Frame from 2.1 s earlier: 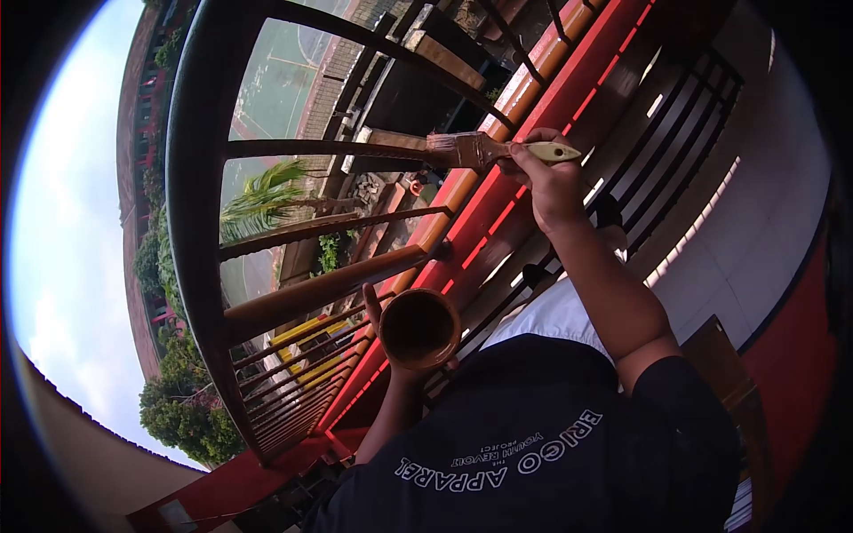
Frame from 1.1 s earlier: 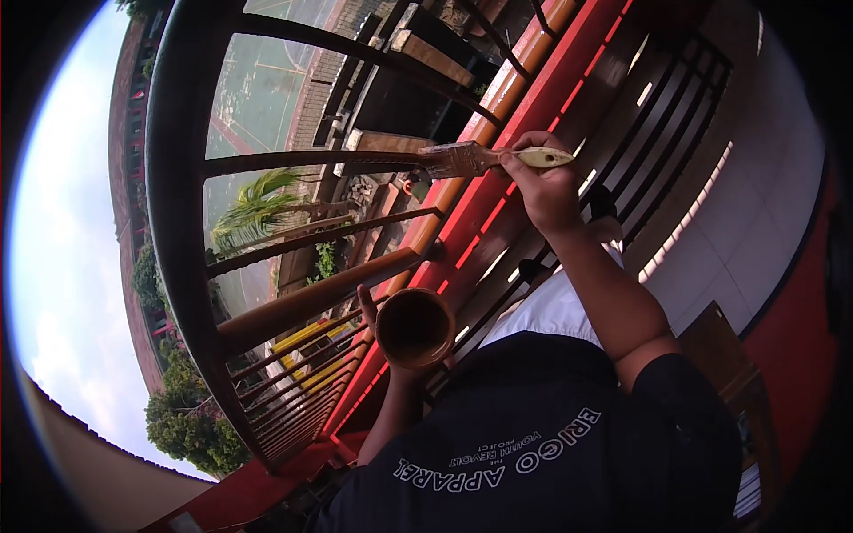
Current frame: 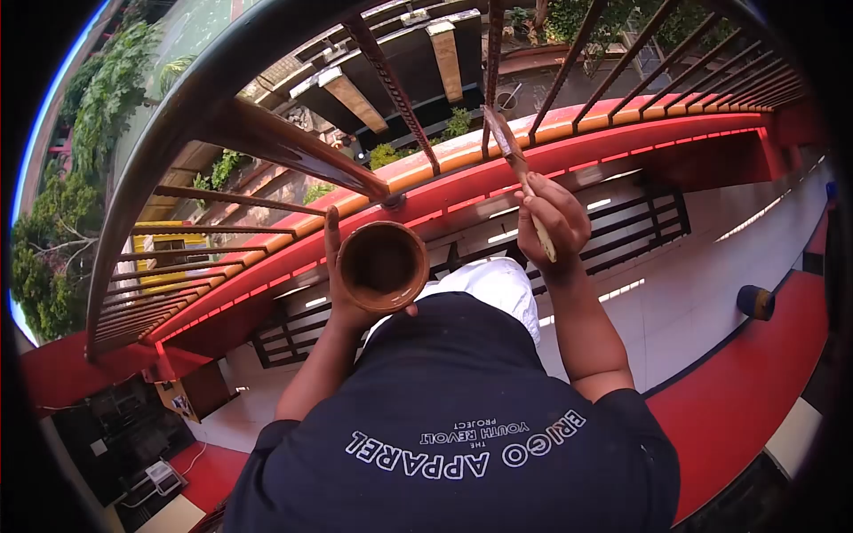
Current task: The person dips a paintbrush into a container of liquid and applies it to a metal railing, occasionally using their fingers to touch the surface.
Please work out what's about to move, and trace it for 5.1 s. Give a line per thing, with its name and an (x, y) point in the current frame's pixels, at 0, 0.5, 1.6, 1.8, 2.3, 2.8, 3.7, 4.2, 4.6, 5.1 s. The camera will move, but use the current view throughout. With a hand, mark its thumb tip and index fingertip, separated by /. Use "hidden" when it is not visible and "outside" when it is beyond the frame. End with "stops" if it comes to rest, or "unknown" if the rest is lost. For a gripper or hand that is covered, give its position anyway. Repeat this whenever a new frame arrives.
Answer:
paintbrush with pale handle: (520, 171) (526, 147) (482, 117) (451, 172) hidden outside outside outside outside outside
cup of brown paint: (381, 266) (349, 278) (313, 272) (320, 273) (335, 264) (311, 267) (299, 273) (292, 274) (291, 277) (285, 280)
left hand: (425, 313)/(346, 212) (392, 326)/(296, 223) (333, 324)/(288, 209) (341, 322)/(289, 209) (355, 314)/(309, 199) (330, 305)/(292, 219) (334, 297)/(289, 241) (328, 300)/(279, 240) (316, 305)/(291, 248) (331, 305)/(245, 250)
right hand: (520, 194)/(528, 196) (531, 156)/(530, 153) (485, 157)/(469, 164) (461, 193)/(448, 189) unknown

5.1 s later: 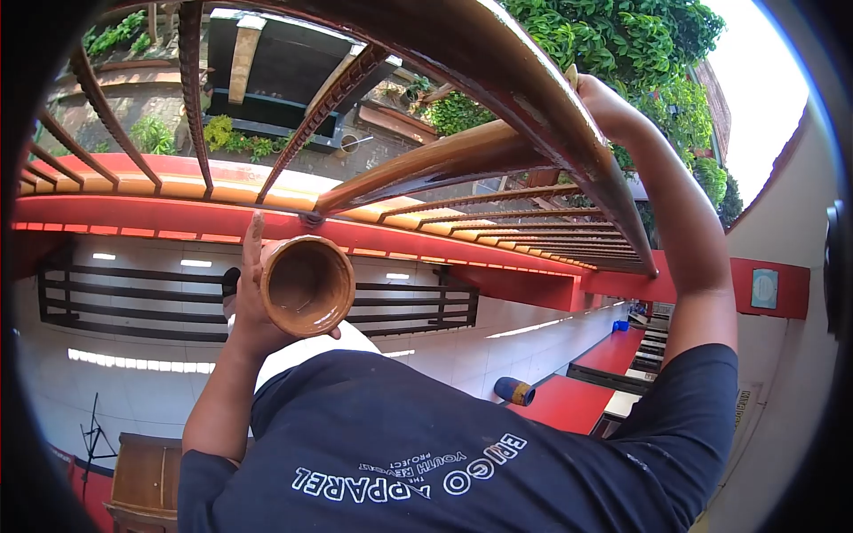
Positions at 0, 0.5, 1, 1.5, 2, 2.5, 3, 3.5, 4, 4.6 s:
paintbrush with pale handle: (572, 80) hidden hidden hidden (670, 112) (701, 326) (583, 368) (543, 369) (542, 380) (453, 363)
cup of brown paint: (307, 285) (304, 284) (317, 287) (316, 295) (335, 315) (421, 299) (393, 299) (377, 315) (395, 329) (396, 336)
left hand: (345, 332)/(266, 211) (351, 322)/(307, 241) (361, 322)/(319, 251) (360, 328)/(314, 254) (378, 351)/(299, 264) (434, 350)/(398, 218) (386, 349)/(400, 212) (351, 394)/(389, 223) (380, 385)/(422, 234) (386, 373)/(415, 236)
right hand: (547, 113)/(552, 107) (526, 137)/(523, 129) (528, 135)/(526, 125) (530, 138)/(528, 128) (672, 104)/(679, 102) (704, 334)/(712, 332) (598, 387)/(602, 384) (569, 389)/(580, 381) (568, 400)/(587, 385) (441, 362)/(469, 362)

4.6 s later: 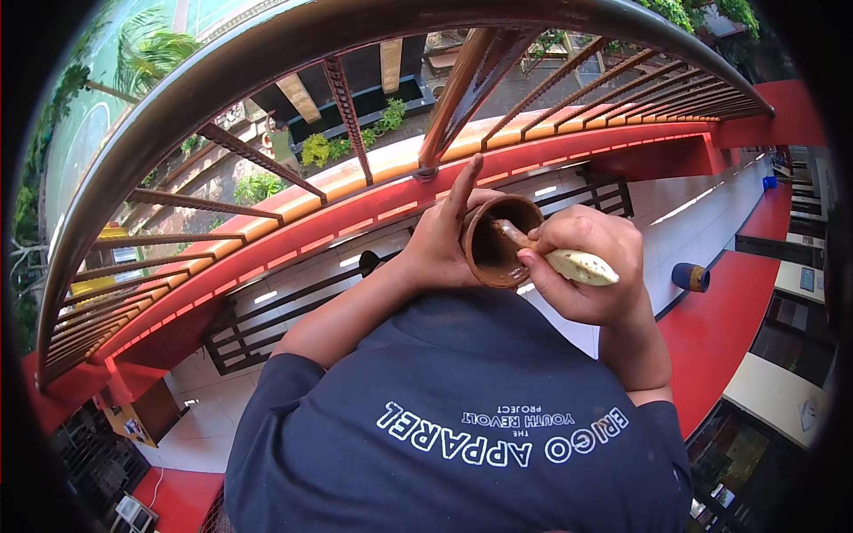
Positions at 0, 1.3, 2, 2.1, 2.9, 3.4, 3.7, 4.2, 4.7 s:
paintbrush with pale handle: (536, 248) (568, 263) (601, 238) (594, 240) (599, 245) (611, 245) (627, 233) (656, 247) (649, 275)
cup of brown paint: (501, 241) (495, 240) (494, 219) (497, 216) (513, 211) (496, 215) (505, 224) (548, 208) (551, 196)
left hand: (510, 279)/(474, 150) (508, 275)/(467, 157) (513, 264)/(452, 148) (517, 264)/(452, 146) (533, 261)/(472, 143) (502, 242)/(487, 149) (500, 257)/(507, 155) (566, 276)/(515, 129) (579, 252)/(511, 129)
right hand: (528, 250)/(546, 242) (575, 269)/(596, 261) (632, 232)/(636, 226) (623, 236)/(622, 231) (627, 243)/(625, 240) (644, 239)/(641, 237) (662, 234)/(658, 230) (684, 273)/(690, 272) (668, 304)/(681, 308)

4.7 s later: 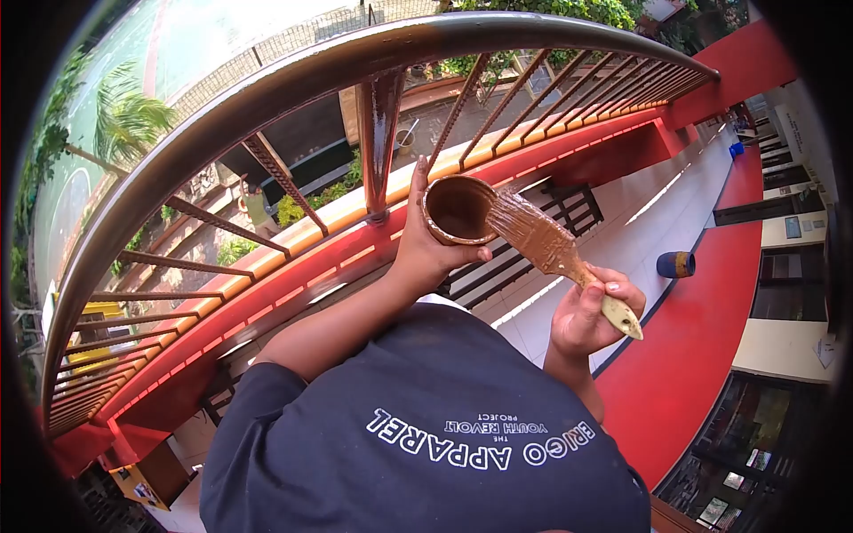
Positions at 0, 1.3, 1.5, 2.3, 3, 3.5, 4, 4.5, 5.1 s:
paintbrush with pale handle: (569, 263) (557, 218) (552, 200) (499, 185) (478, 181) (499, 180) (498, 190) (477, 185) (469, 179)
cup of brown paint: (461, 213) (418, 245) (403, 255) (360, 282) (345, 284) (348, 285) (348, 281) (342, 282) (338, 280)
left hand: (494, 258)/(420, 162) (438, 304)/(390, 183) (429, 314)/(372, 195) (386, 325)/(327, 230) (372, 327)/(320, 237) (375, 326)/(320, 237) (374, 322)/(318, 233) (371, 325)/(315, 237) (365, 322)/(312, 236)
right hand: (595, 285)/(615, 287) (588, 232)/(573, 233) (577, 222)/(569, 221) (507, 182)/(511, 194) (478, 186)/(488, 192) (501, 182)/(509, 188) (502, 194)/(511, 199) (475, 193)/(481, 193) (470, 190)/(470, 187)

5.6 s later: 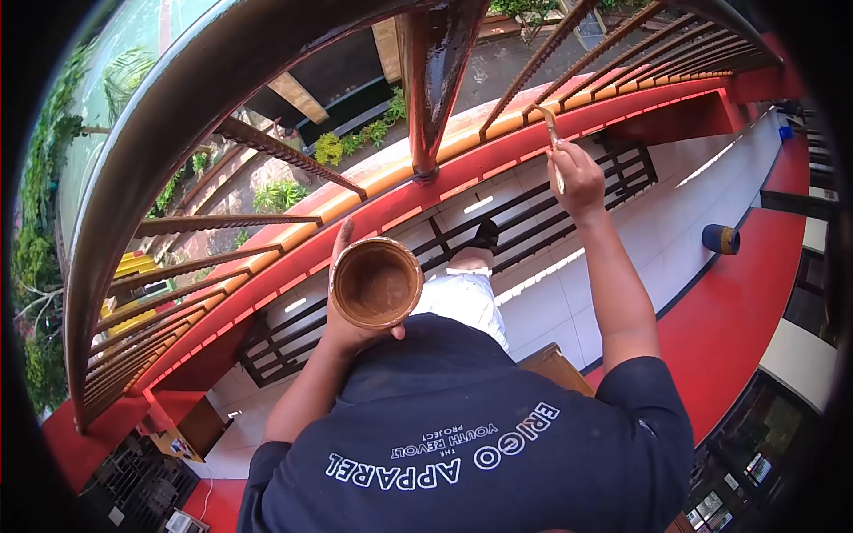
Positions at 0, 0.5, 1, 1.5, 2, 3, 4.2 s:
paintbrush with pale handle: (553, 140) (537, 129) (524, 130) (514, 129) (544, 144) (701, 124) (726, 96)
cup of brown paint: (376, 282) (374, 284) (372, 286) (377, 282) (383, 280) (508, 228) (597, 211)
right hand: (552, 158)/(552, 153) (536, 143)/(539, 143) (522, 138)/(525, 137) (512, 135)/(515, 134) (547, 163)/(545, 160) (707, 137)/(718, 144) (717, 114)/(727, 124)

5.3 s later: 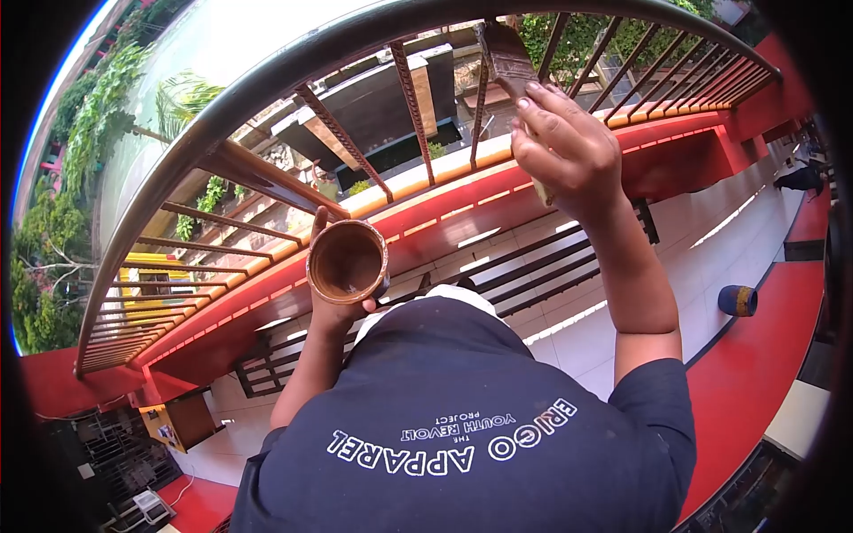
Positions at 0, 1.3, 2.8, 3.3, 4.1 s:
paintbrush with pale handle: (521, 96) (539, 124) (546, 125) (508, 132) (516, 126)
cup of brown paint: (348, 263) (368, 258) (380, 245) (368, 254) (359, 256)
left hand: (378, 308)/(324, 213) (399, 309)/(336, 206) (412, 292)/(349, 194) (399, 299)/(338, 202) (385, 301)/(333, 204)
right hand: (521, 130)/(534, 143) (538, 135)/(555, 141) (542, 133)/(556, 138) (504, 154)/(514, 155) (517, 134)/(531, 137)

